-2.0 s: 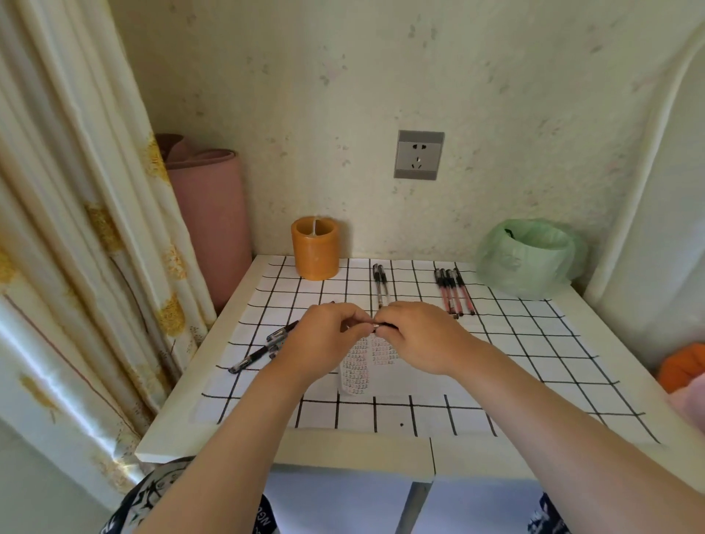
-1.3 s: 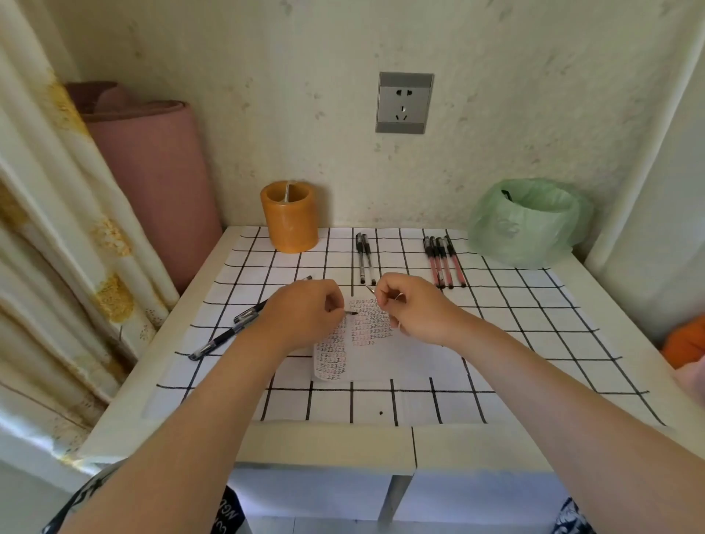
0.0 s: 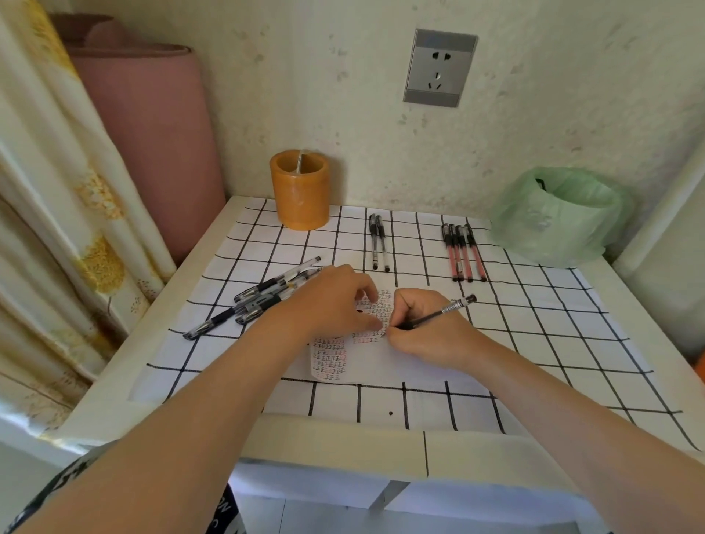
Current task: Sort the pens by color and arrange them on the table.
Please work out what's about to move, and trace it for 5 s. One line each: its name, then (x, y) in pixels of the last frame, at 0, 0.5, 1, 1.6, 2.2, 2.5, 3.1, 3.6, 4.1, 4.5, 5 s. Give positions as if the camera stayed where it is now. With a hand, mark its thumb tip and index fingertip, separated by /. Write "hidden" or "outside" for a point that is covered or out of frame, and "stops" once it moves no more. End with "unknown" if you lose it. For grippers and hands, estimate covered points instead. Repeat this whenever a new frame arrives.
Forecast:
black capped gel pen with label: (435, 315) (431, 317) (433, 319) (433, 319) (435, 322) (435, 320) (437, 293) (419, 290) (409, 296) (426, 305) (423, 308)
left hand: (384, 324)/(378, 299) (384, 324)/(379, 297) (387, 326)/(378, 297) (386, 325)/(379, 298) (387, 324)/(378, 297) (387, 324)/(379, 296) (349, 318)/(353, 307) (355, 290)/(361, 290) (373, 295)/(379, 297) (405, 316)/(394, 322) (396, 313)/(394, 315)
right hand: (388, 332)/(397, 329) (384, 334)/(396, 332) (388, 335)/(402, 333) (387, 338)/(400, 336) (387, 339)/(398, 337) (389, 340)/(401, 336) (416, 293)/(395, 269) (400, 293)/(394, 281) (389, 298)/(378, 291) (371, 330)/(429, 325) (363, 331)/(425, 329)

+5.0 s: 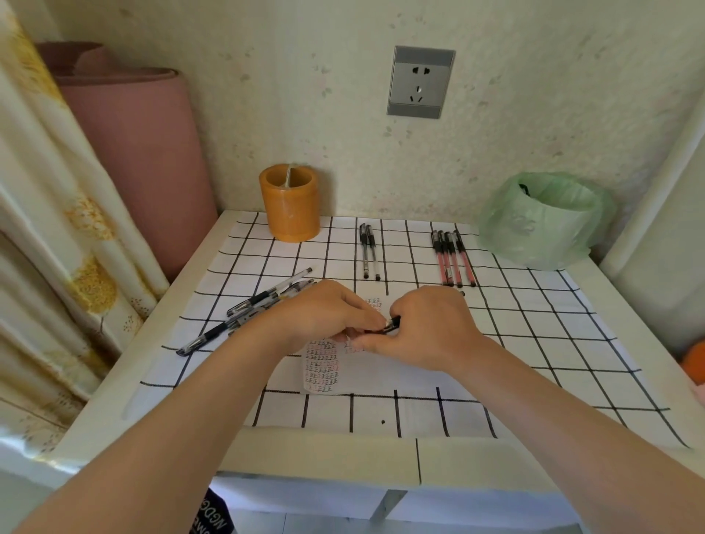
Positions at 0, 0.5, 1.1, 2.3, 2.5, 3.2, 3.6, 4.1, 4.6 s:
black capped gel pen with label: (410, 316) (388, 298) (398, 247) (378, 251) stops
white-barreled pen with black cap: (270, 292) (270, 292) (270, 292) (258, 297) (255, 298) (284, 281) (342, 300) (386, 306) (406, 302)
left hand: (385, 322)/(384, 324) (350, 276)/(354, 282) (368, 326)/(363, 295) (224, 318)/(229, 298) (209, 331)/(224, 310) (259, 292)/(265, 278) (318, 302)/(319, 294) (351, 308)/(348, 304) (333, 320)/(337, 310)
right hand: (353, 341)/(415, 336) (386, 310)/(377, 292) (409, 265)/(406, 256) (285, 291)/(258, 283) (283, 291)/(265, 288) (284, 282)/(276, 273) (330, 299)/(341, 313) (354, 304)/(359, 307) (399, 295)/(378, 302)

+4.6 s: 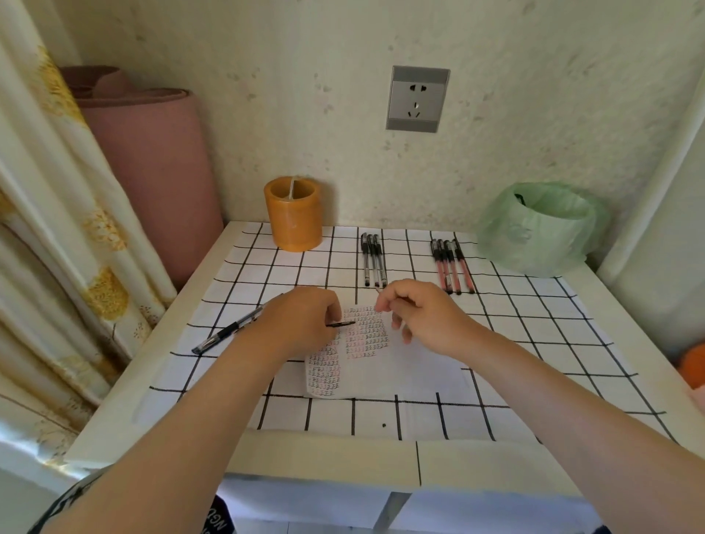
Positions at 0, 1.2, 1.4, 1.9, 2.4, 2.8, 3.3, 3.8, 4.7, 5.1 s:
white-barreled pen with black cap: (405, 308) (421, 324) (422, 328) (421, 333) (422, 335) (422, 336) (423, 335) (432, 320) (404, 313) (398, 310)
left hand: (335, 327)/(339, 317) (376, 343)/(378, 304) (376, 344)/(379, 305) (375, 342)/(378, 306) (377, 341)/(377, 306) (377, 341)/(377, 304) (377, 342)/(377, 304) (377, 341)/(377, 303) (335, 328)/(334, 318) (336, 305)/(343, 307)
right hand: (399, 301)/(378, 309) (377, 347)/(385, 343) (380, 351)/(388, 348) (378, 352)/(386, 350) (380, 353)/(389, 351) (381, 354)/(390, 353) (381, 355)/(389, 354) (384, 340)/(394, 338) (390, 302)/(376, 275) (381, 310)/(370, 303)

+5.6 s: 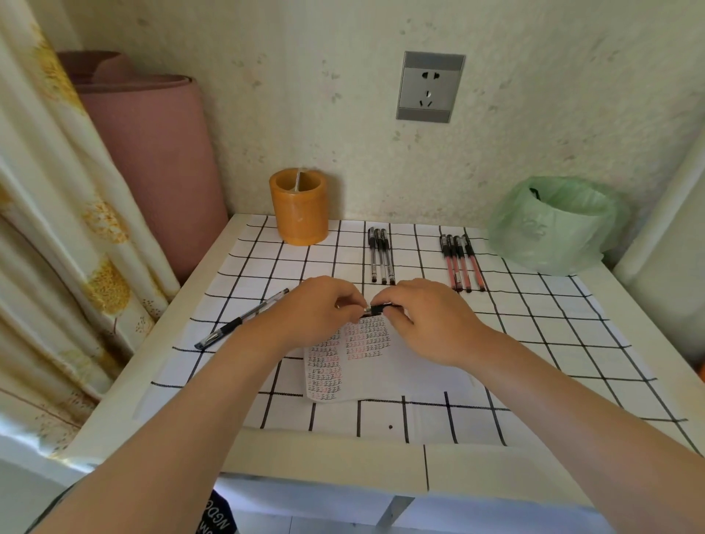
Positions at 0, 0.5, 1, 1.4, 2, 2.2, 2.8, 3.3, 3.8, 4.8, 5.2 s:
white-barreled pen with black cap: (401, 308) (417, 310) (356, 275) (360, 247) (352, 253) stops
black capped gel pen: (242, 318) (242, 318) (242, 318) (242, 318) (165, 330) (146, 339) (162, 298) (348, 311) (412, 301) (403, 315) (418, 322)
left hand: (361, 309)/(368, 314) (394, 316)/(391, 322) (320, 253)/(317, 246) (274, 300)/(270, 280) (216, 310)/(239, 303) (212, 327)/(224, 315) (232, 289)/(233, 284) (345, 302)/(345, 277) (374, 376)/(375, 306) (363, 312)/(362, 309) (364, 326)/(373, 305)
right hand: (381, 309)/(372, 307) (367, 328)/(425, 327) (385, 289)/(375, 285) (373, 268)/(368, 270) (310, 264)/(299, 261) (267, 287)/(248, 285) (272, 279)/(271, 279) (367, 299)/(357, 296) (390, 292)/(389, 294) (369, 315)/(363, 297) (405, 294)/(381, 294)

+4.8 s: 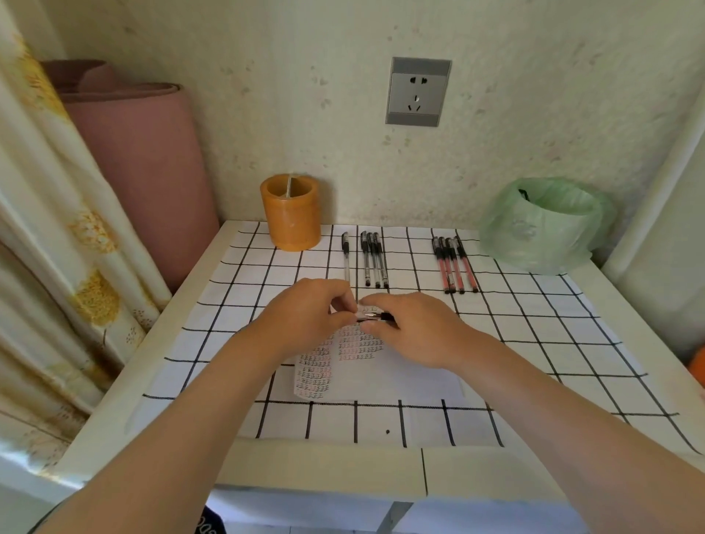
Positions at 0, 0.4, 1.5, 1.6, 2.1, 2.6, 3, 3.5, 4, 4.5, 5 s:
black capped gel pen: (397, 319) (411, 326) (417, 338) (417, 338) (414, 343) (416, 345) (415, 345) (413, 345) (413, 343) (410, 310) (401, 306)
left hand: (357, 316)/(356, 313) (359, 330)/(367, 309) (371, 342)/(367, 310) (371, 341)/(367, 309) (372, 342)/(368, 309) (373, 342)/(367, 308) (373, 342)/(367, 309) (373, 341)/(367, 308) (371, 340)/(367, 309) (343, 337)/(344, 318) (342, 306)/(350, 306)
right hand: (363, 319)/(357, 301) (398, 297)/(375, 297) (377, 353)/(386, 350) (378, 354)/(386, 351) (376, 357)/(385, 355) (376, 357)/(385, 356) (377, 359)/(387, 355) (376, 358)/(385, 357) (378, 358)/(388, 355) (393, 312)/(372, 294) (387, 309)/(382, 293)

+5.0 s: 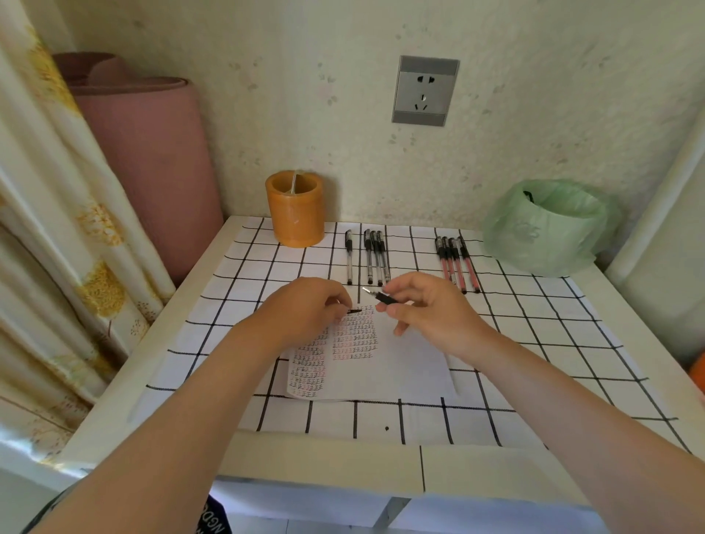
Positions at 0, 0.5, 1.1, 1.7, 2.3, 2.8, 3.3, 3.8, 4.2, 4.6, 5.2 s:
black capped gel pen: (403, 305) (398, 315) (416, 314) (371, 286) (395, 254) (380, 251) stops
gray retractable pen: (272, 309) (272, 309) (272, 309) (272, 309) (272, 309) (302, 288) (276, 308) (275, 285) (343, 267) (404, 290) (411, 293)
left hand: (345, 304)/(352, 304) (355, 308)/(364, 312) (391, 322)/(387, 327) (328, 259)/(329, 258) (366, 345)/(368, 302) (311, 293)/(318, 280) (260, 316)/(258, 306) (252, 296)/(257, 295) (329, 304)/(329, 311) (347, 318)/(356, 309) (360, 332)/(365, 315)
right hand: (389, 308)/(385, 292) (383, 314)/(375, 308) (358, 338)/(417, 339) (396, 299)/(383, 286) (415, 273)/(414, 265) (368, 253)/(356, 250) (305, 300)/(284, 285) (294, 276)/(290, 267) (352, 232)/(340, 238) (418, 231)/(421, 259) (410, 260)/(387, 260)

